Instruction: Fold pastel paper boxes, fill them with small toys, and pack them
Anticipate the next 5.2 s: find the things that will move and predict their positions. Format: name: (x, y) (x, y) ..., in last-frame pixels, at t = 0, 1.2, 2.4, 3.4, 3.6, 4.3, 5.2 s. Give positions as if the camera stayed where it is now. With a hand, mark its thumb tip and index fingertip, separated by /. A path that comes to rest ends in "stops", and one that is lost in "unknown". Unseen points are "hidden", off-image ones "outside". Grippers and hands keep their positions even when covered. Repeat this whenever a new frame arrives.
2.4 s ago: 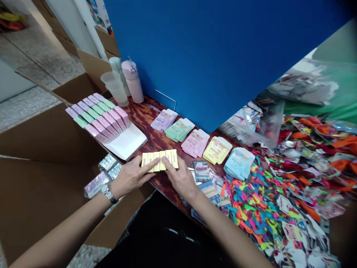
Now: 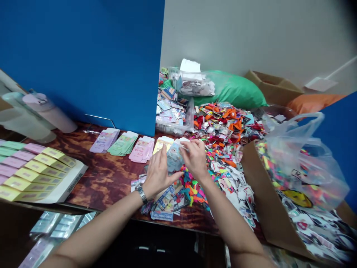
light blue paper box: (175, 156) (157, 178) (141, 182) (153, 182) (160, 181) (167, 185) (169, 181)
dark printed card packet: hidden hidden (154, 173) (166, 170) (170, 171) (169, 181) hidden
small white toy packet: hidden hidden hidden hidden hidden (217, 168) (201, 167)
left hand: (179, 171)/(166, 146) (162, 185)/(155, 161) (153, 192)/(142, 165) (160, 188)/(155, 169) (165, 189)/(160, 168) (169, 192)/(165, 171) (172, 190)/(168, 169)
right hand: (182, 148)/(180, 143) (164, 175)/(160, 171) (158, 182)/(157, 167) (180, 170)/(175, 162) (181, 175)/(176, 167) (220, 169)/(223, 165) (202, 168)/(204, 174)

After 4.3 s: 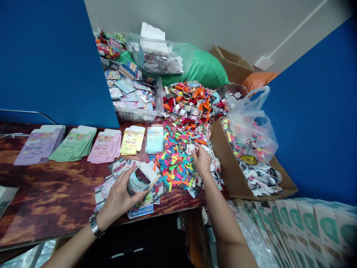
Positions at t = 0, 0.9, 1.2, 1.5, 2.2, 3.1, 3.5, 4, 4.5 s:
light blue paper box: (141, 181) (142, 177) (149, 172) (147, 174) (148, 170) (136, 171) (128, 176) (131, 183) (129, 185)
small white toy packet: (191, 150) (176, 153) (157, 168) hidden hidden hidden hidden hidden hidden
small red toy packet: hidden hidden hidden hidden (193, 117) (143, 165) (138, 168) hidden hidden
left hand: (144, 188)/(137, 167) (147, 185)/(140, 164) (150, 180)/(147, 159) (149, 182)/(146, 160) (150, 180)/(144, 160) (144, 178)/(136, 157) (140, 180)/(132, 159) (143, 188)/(139, 165) (143, 187)/(135, 166)
right hand: (193, 151)/(195, 145) (176, 154)/(179, 159) (159, 168)/(164, 172) (153, 174)/(149, 171) (190, 121)/(189, 117) (149, 163)/(147, 165) (143, 176)/(136, 168) (147, 181)/(141, 178) (146, 176)/(138, 170)

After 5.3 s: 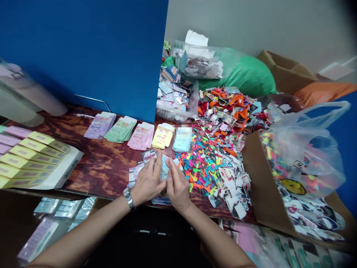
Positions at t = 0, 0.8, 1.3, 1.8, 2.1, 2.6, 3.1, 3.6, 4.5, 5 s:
light blue paper box: (165, 168) (75, 166) (72, 173) stops
light blue paper box: (182, 138) (181, 140) (176, 141) (162, 154) (165, 162) (159, 165) (156, 160) (155, 164) (145, 161) (147, 164)
left hand: (166, 176)/(160, 151) (80, 172)/(60, 156) (143, 165)/(130, 142) (165, 163)/(156, 142) (165, 171)/(164, 155) (164, 172)/(156, 147) (159, 170)/(153, 147) (163, 177)/(143, 144) (151, 173)/(144, 152) (151, 176)/(145, 156)
right hand: (170, 175)/(170, 160) (181, 143)/(182, 131) (183, 135)/(181, 131) (168, 163)/(167, 154) (174, 158)/(170, 152) (166, 165)/(159, 159) (158, 170)/(155, 153) (169, 153)/(165, 147) (156, 177)/(160, 166) (159, 172)/(163, 164)

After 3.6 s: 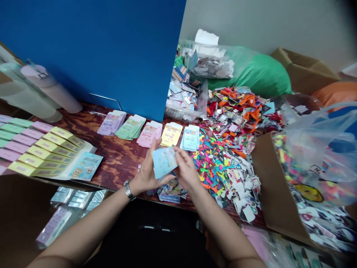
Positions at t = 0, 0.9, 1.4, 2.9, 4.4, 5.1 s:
light blue paper box: (165, 162) (154, 158) (156, 162) (177, 167) (178, 167) (180, 163)
striped printed card packet: hidden (165, 164) (165, 160) (177, 165) (179, 164) hidden
small pink toy: hidden hidden hidden hidden (210, 156) (189, 164)
left hand: (172, 174)/(155, 141) (160, 170)/(153, 149) (159, 173)/(154, 153) (175, 176)/(171, 157) (177, 176)/(173, 157) (177, 172)/(176, 154)
right hand: (179, 151)/(174, 145) (164, 175)/(168, 164) (166, 170)/(171, 163) (222, 161)/(224, 156) (210, 157)/(208, 158) (191, 165)/(189, 165)

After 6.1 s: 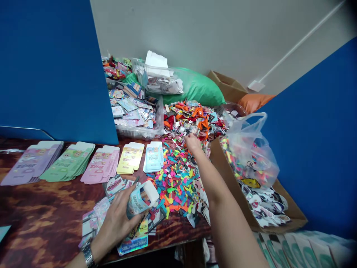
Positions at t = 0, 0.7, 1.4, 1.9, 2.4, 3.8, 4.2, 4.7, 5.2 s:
light blue paper box: (141, 199) (139, 193) (139, 189) (143, 194) (143, 195) (146, 196) (145, 193) (128, 194) (122, 212)
small white patterned packet: (187, 138) (142, 177) (141, 181) hidden hidden hidden hidden hidden hidden
left hand: (140, 208)/(136, 185) (149, 200)/(140, 181) (145, 198)/(138, 179) (145, 205)/(139, 179) (145, 206)/(138, 181) (148, 207)/(142, 181) (146, 205)/(139, 179) (138, 199)/(129, 177) (134, 217)/(125, 196)
right hand: (184, 139)/(184, 140) (147, 171)/(147, 170) (144, 190)/(140, 188) (174, 144)/(176, 143) (171, 148)/(174, 147) (171, 142)/(172, 138) (172, 140)/(173, 138) (140, 182)/(139, 180) (137, 204)/(127, 195)

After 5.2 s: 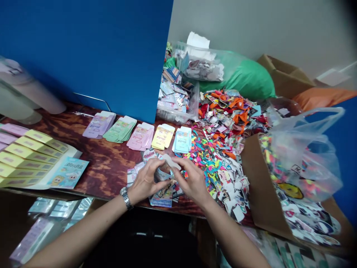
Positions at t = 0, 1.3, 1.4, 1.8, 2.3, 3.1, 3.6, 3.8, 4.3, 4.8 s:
light blue paper box: (165, 170) (140, 176) (117, 169) (82, 171) (78, 178) stops
light blue paper box: (182, 139) (182, 139) (182, 139) (181, 141) (180, 136) (166, 164) (164, 167) (162, 169) (161, 167) (166, 162)
left hand: (167, 180)/(165, 161) (143, 182)/(136, 157) (124, 179)/(107, 155) (94, 173)/(79, 154) (163, 165)/(155, 142) (167, 175)/(164, 154) (163, 177)/(161, 154) (163, 177)/(159, 152) (161, 175)/(156, 151) (160, 181)/(143, 153)
right hand: (175, 169)/(170, 158) (156, 179)/(156, 159) (166, 166)/(167, 148) (181, 144)/(182, 128) (187, 133)/(183, 130) (167, 172)/(162, 161) (168, 165)/(166, 161) (168, 168)/(161, 164) (163, 178)/(164, 162) (175, 162)/(175, 152)

